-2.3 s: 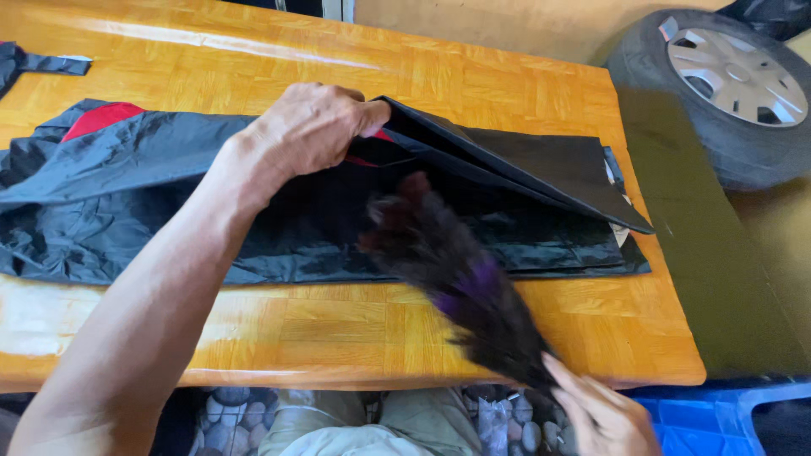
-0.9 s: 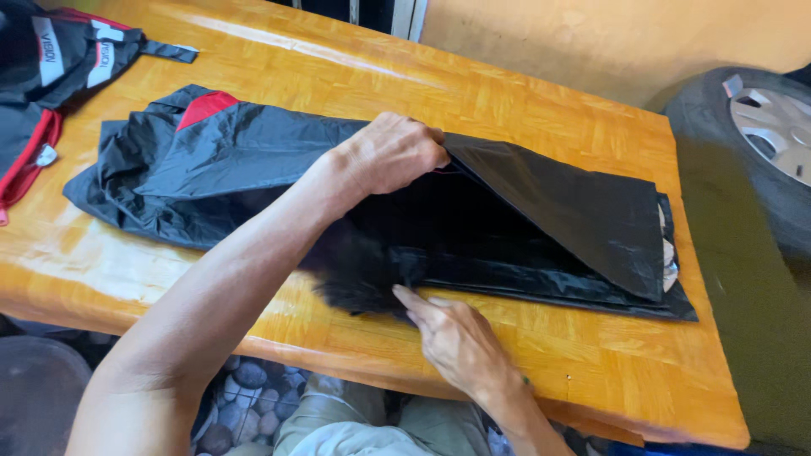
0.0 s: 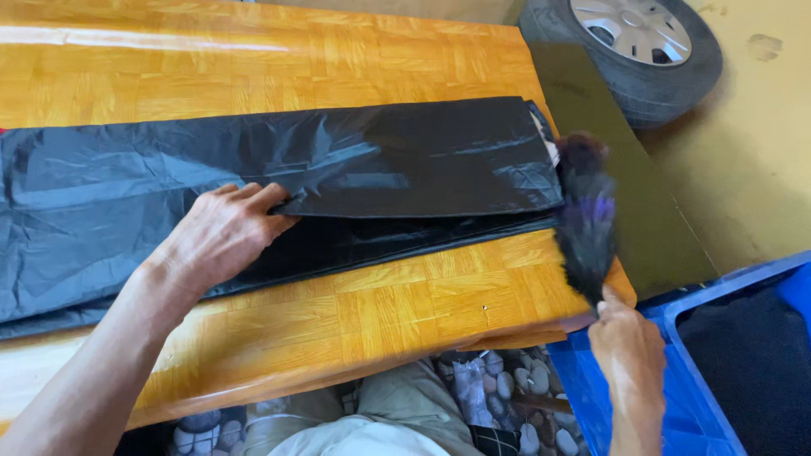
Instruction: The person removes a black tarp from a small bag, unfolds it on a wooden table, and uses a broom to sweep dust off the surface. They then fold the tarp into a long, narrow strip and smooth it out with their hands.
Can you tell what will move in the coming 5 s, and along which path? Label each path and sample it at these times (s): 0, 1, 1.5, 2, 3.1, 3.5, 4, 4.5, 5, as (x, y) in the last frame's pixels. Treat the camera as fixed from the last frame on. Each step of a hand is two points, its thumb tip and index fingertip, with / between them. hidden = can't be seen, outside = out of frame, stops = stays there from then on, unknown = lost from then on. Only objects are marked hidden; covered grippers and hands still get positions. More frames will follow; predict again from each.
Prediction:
black tarp with red patch: (253, 196) (259, 203) (272, 202) (230, 200) (251, 221) (241, 179) (279, 188) (266, 190) (280, 213)
feather duster with green handle: (587, 234) (397, 285) (462, 218) (487, 233) outside (470, 239) (624, 178) (605, 184) (605, 184)
left hand: (284, 233)/(292, 231) (236, 157)/(278, 88) (240, 178)/(285, 156) (240, 129)/(260, 118) (284, 172)/(283, 170) (270, 212)/(282, 211) (273, 278)/(301, 244) (241, 278)/(280, 235) (306, 309)/(305, 238)
right hand: (609, 328)/(600, 295) (499, 346)/(483, 321) (490, 267)/(471, 235) (573, 325)/(572, 299) (212, 311)/(202, 312) (510, 296)/(493, 259) (635, 265)/(644, 236) (448, 232)/(418, 214) (428, 287)/(418, 231)

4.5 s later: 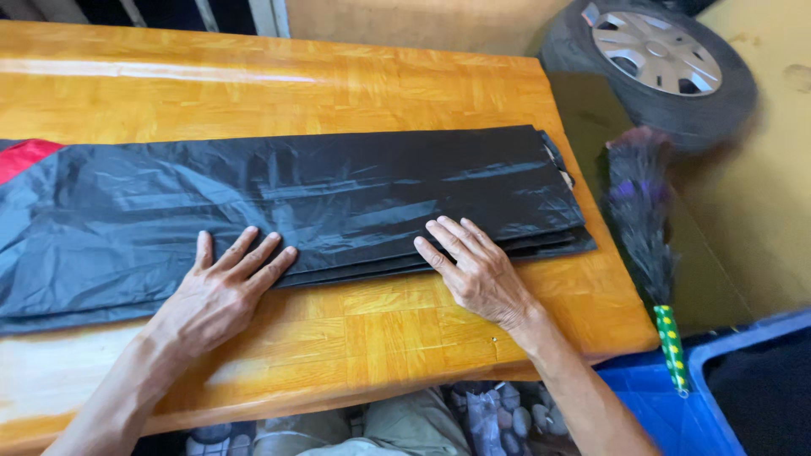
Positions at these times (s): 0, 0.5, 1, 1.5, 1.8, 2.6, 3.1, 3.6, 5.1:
black tarp with red patch: (279, 215) (290, 238) (296, 227) (295, 222) (294, 223) (283, 215) (270, 219) (267, 212) (293, 214)
left hand: (251, 298)/(290, 258) (309, 334)/(313, 262) (224, 218)/(197, 180) (184, 182)/(129, 146) (122, 182)/(86, 153) outside outside outside (166, 174)/(151, 143)
right hand: (453, 262)/(424, 243) (431, 318)/(424, 260) (273, 242)/(277, 196) (275, 242)/(280, 194) (273, 253)/(279, 198) (130, 299)/(119, 230) (128, 301)/(119, 234) (129, 300)/(119, 233) (108, 270)/(116, 220)

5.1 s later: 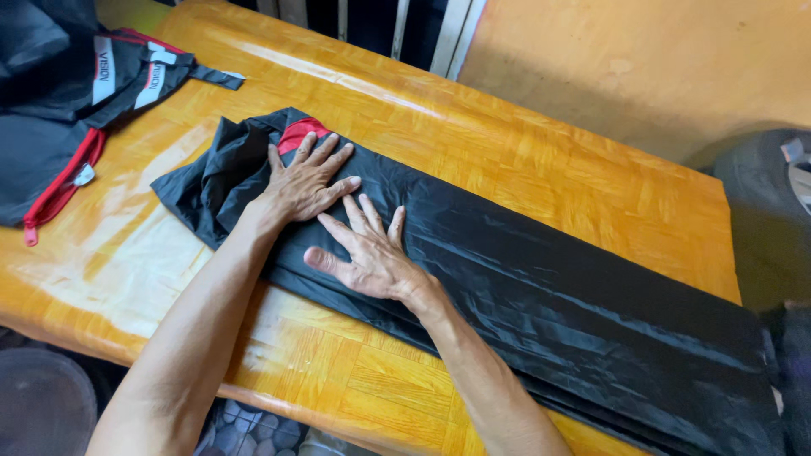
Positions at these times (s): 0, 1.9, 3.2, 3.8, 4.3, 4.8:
black tarp with red patch: (450, 260) (435, 262) (484, 292) (412, 269) (412, 274) (408, 262)
left hand: (358, 184)/(353, 153) (334, 156)/(322, 147) (442, 212)/(427, 169) (404, 192)/(383, 167) (348, 147)/(308, 135) (351, 149)/(326, 131)
right hand: (309, 260)/(319, 214) (628, 283)/(672, 275) (463, 263)/(481, 219) (655, 288)/(689, 282) (662, 295)/(702, 293) (531, 313)/(554, 259)

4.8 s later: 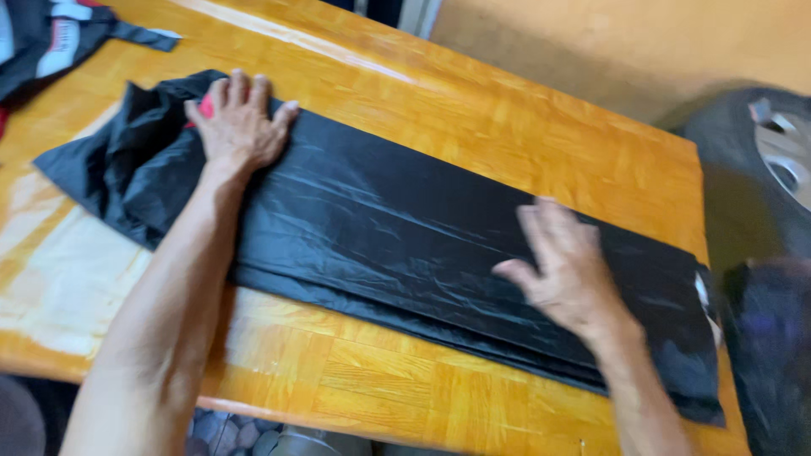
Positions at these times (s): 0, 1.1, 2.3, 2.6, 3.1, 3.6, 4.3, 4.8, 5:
black tarp with red patch: (374, 234) (469, 261) (437, 228) (442, 232) (437, 233) (420, 229) (413, 224) (425, 240) (432, 243)
left hand: (298, 112)/(269, 91) (337, 129)/(322, 109) (288, 96)/(276, 98) (287, 109)/(287, 100) (281, 110)/(259, 87) (190, 146)/(188, 133) (268, 196)/(264, 173) (260, 240)/(245, 197) (258, 240)/(245, 197)
right hand: (504, 277)/(525, 219) (330, 160)/(345, 135) (255, 157)/(290, 123) (257, 158)/(311, 115) (248, 162)/(298, 112) (244, 159)/(294, 116) (264, 178)/(292, 118) (253, 124)/(285, 102) (249, 161)/(276, 129)

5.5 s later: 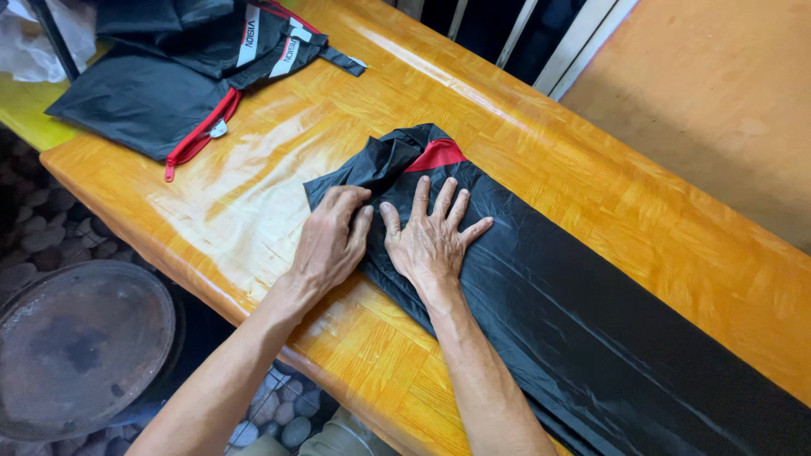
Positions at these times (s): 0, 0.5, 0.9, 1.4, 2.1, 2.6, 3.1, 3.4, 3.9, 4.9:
black tarp with red patch: (539, 304) (542, 293) (546, 294) (544, 293) (544, 290) (550, 292) (545, 294) (542, 294) (552, 300) (552, 306)
left hand: (368, 215)/(373, 199) (342, 191)/(308, 173) (331, 193)/(321, 174) (354, 185)/(340, 161) (400, 190)/(394, 165) (447, 184)/(455, 162) (448, 178)/(451, 149) (436, 181)/(438, 155) (412, 191)/(428, 167) (462, 192)/(474, 172)
right hand: (390, 213)/(426, 190) (356, 231)/(426, 186) (355, 233)/(424, 187) (356, 237)/(424, 188) (358, 237)/(421, 189) (355, 239)/(419, 194) (357, 235)/(426, 187) (351, 236)/(429, 188) (357, 237)/(433, 189) (457, 183)/(476, 182)

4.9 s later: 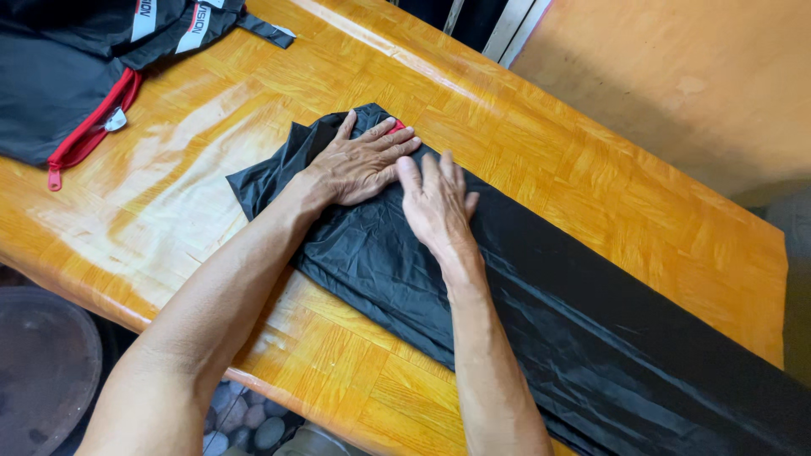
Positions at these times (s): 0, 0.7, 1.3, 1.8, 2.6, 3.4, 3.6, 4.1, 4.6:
black tarp with red patch: (513, 285) (507, 290) (512, 291) (509, 288) (539, 313) (485, 288) (498, 293) (503, 299) (530, 316)
left hand: (411, 173)/(423, 150) (407, 167)/(394, 127) (392, 141)/(377, 111) (359, 218)/(341, 171) (414, 242)/(422, 194) (385, 239)/(386, 180) (409, 243)/(388, 201) (463, 290)/(465, 232) (561, 320)/(573, 257)
right hand: (403, 165)/(426, 161) (328, 249)/(401, 181) (317, 270)/(388, 187) (322, 274)/(387, 191) (402, 238)/(438, 190) (492, 290)/(526, 245) (501, 294)/(537, 253) (563, 318)/(597, 280) (627, 344)/(663, 316)

